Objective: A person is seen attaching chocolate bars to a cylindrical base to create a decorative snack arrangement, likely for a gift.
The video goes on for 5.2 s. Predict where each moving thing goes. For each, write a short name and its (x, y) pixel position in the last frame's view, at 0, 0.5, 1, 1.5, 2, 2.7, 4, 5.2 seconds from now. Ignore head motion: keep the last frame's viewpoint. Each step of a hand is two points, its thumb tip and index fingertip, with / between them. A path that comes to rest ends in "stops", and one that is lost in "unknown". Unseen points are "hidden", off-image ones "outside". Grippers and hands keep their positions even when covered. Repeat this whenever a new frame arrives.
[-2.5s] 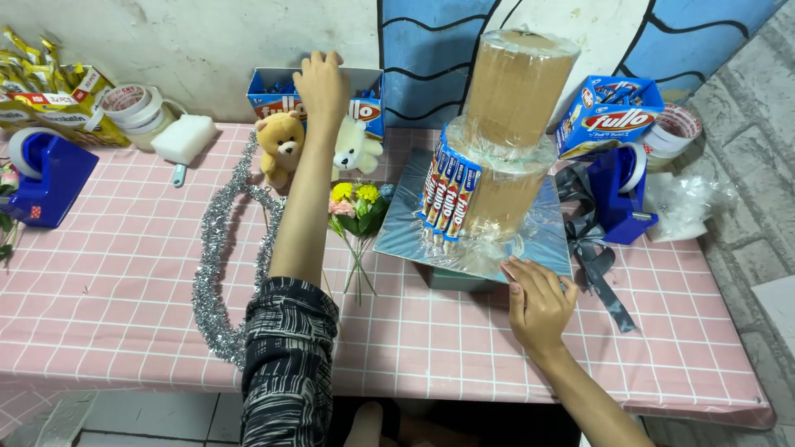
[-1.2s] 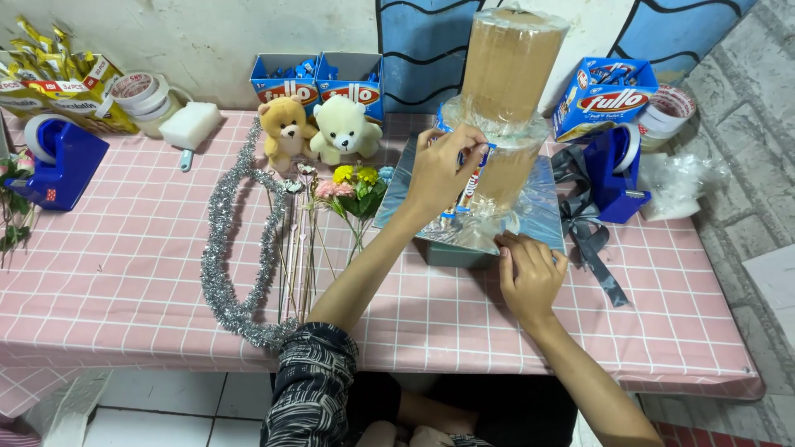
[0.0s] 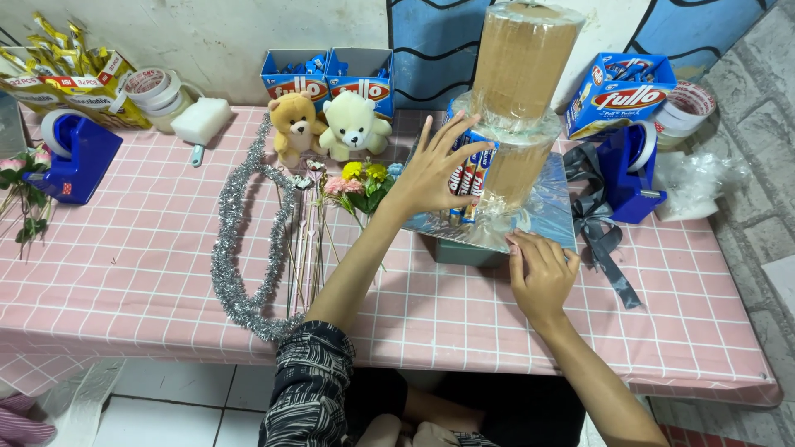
left hand: (482, 203)/(492, 146) (487, 200)/(492, 161) (487, 205)/(496, 159) (484, 204)/(499, 161) (485, 201)/(502, 160) (488, 206)/(495, 161) (486, 204)/(486, 163) (485, 208)/(488, 164)
right hand: (512, 244)/(508, 238) (513, 244)/(507, 237) (513, 244)/(508, 238) (512, 243)/(507, 238) (512, 243)/(507, 237) (513, 243)/(507, 237) (648, 178)/(649, 186) (538, 144)/(540, 136)

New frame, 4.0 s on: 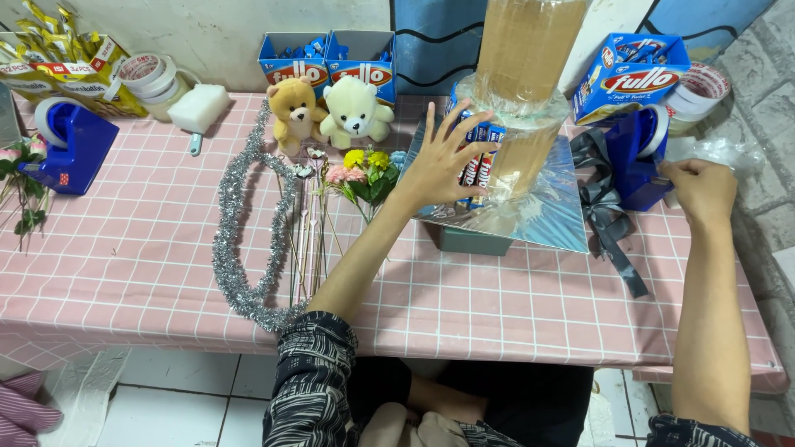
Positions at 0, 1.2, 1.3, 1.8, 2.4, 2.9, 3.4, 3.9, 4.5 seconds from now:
left hand: (496, 191)/(497, 149) (496, 194)/(499, 149) (495, 199)/(501, 147) (495, 199)/(500, 147) (494, 198)/(500, 148) (495, 199)/(502, 146) (498, 198)/(489, 138) (497, 192)/(502, 132) (498, 194)/(503, 134)
right hand: (662, 162)/(663, 170) (553, 127)/(555, 119) (520, 121)/(518, 115) (496, 128)/(499, 123) (496, 122)/(514, 101) (494, 123)/(504, 121) (491, 176)/(496, 130) (633, 152)/(619, 149) (659, 169)/(662, 171)

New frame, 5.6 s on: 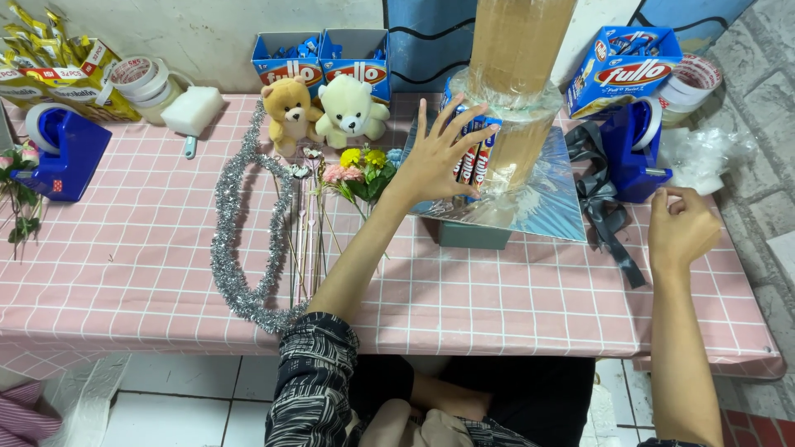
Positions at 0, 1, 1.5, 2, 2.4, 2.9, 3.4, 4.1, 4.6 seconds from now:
blue Fullo wafer bar: (482, 161) (478, 162) (476, 160) (477, 159) (478, 160) (478, 159) (465, 155) stops
left hand: (490, 201)/(496, 128) (478, 188)/(497, 129) (474, 187)/(496, 129) (481, 193)/(497, 129) (478, 193)/(497, 129) (478, 192)/(497, 128) (482, 184)/(497, 127) (469, 141)/(489, 112) (468, 143)/(482, 108)
right hand: (666, 193)/(663, 195) (490, 205)/(503, 184) (480, 196)/(494, 179) (486, 193)/(498, 182) (484, 189)/(516, 173) (489, 187)/(512, 177) (534, 216)/(541, 193) (572, 223)/(539, 211) (531, 239)/(512, 225)

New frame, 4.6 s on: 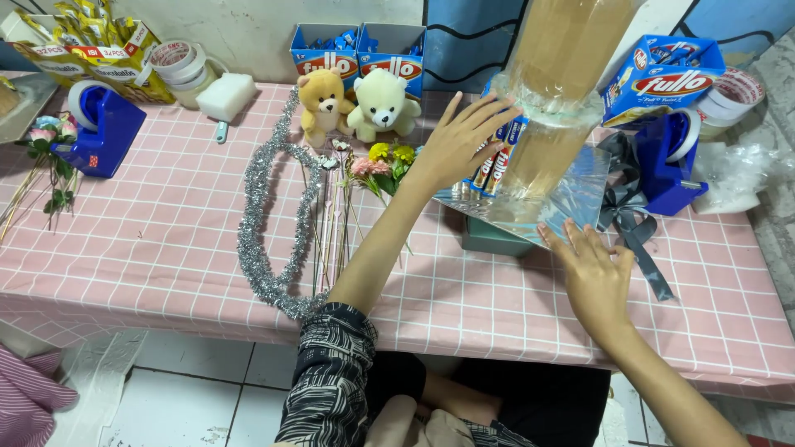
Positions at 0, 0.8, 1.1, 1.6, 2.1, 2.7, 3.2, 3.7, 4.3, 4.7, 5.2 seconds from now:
blue Fullo wafer bar: hidden hidden hidden hidden hidden outside outside (413, 12) (384, 7) (517, 95) (534, 168)
blue Fullo wafer bar: hidden hidden hidden hidden hidden (416, 38) (415, 28) (419, 36) (404, 32) stops
left hand: (504, 144)/(522, 110) (480, 115)/(505, 118) (494, 96)/(510, 114) (430, 20)/(416, 33) (435, 29)/(412, 79) outside outside (417, 10)/outside outside (536, 107)/(530, 60) (538, 143)/(557, 87)
right hand: (562, 245)/(543, 229) (538, 146)/(517, 116) (541, 141)/(525, 129) (541, 134)/(518, 111) (544, 136)/(518, 112) (544, 136)/(519, 110) (541, 136)/(518, 111) (535, 134)/(519, 113) (532, 134)/(521, 112) (557, 115)/(544, 97) (547, 145)/(558, 140)

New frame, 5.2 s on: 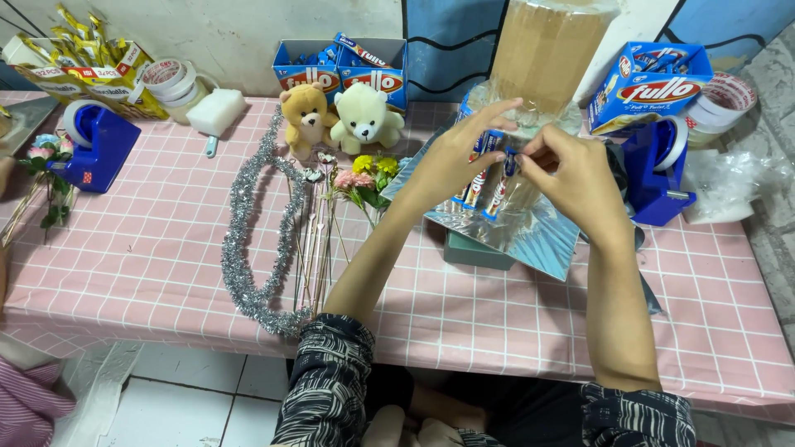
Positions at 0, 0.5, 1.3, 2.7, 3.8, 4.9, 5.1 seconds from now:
blue Fullo wafer bar: (502, 184) (503, 173) (543, 167) (493, 181) stops
left hand: (506, 158)/(518, 103) (479, 137)/(484, 109) (527, 204)/(533, 149) (477, 192)/(484, 120) (499, 196)/(484, 121) stops
right hand: (514, 159)/(525, 155) (525, 149)/(528, 145) (574, 116)/(581, 127) (497, 142)/(512, 135) (649, 100)/(652, 105) (684, 196)/(685, 201) (681, 203)/(682, 203)

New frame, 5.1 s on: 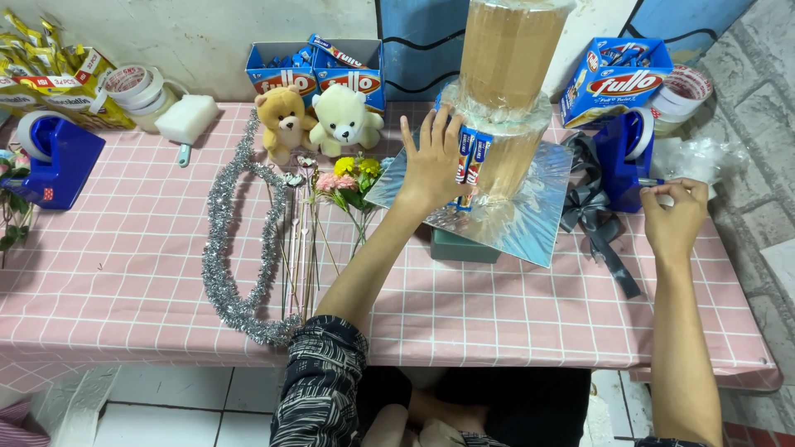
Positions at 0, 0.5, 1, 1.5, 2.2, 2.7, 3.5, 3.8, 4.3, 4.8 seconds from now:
right hand: (648, 190)/(649, 190) (651, 185)/(652, 188) (513, 139)/(513, 135) (488, 137)/(494, 129) (477, 134)/(485, 130) (485, 133)/(507, 124) (490, 123)/(499, 125) (494, 127)/(539, 101) (507, 117)/(517, 111) (585, 162)/(573, 158)

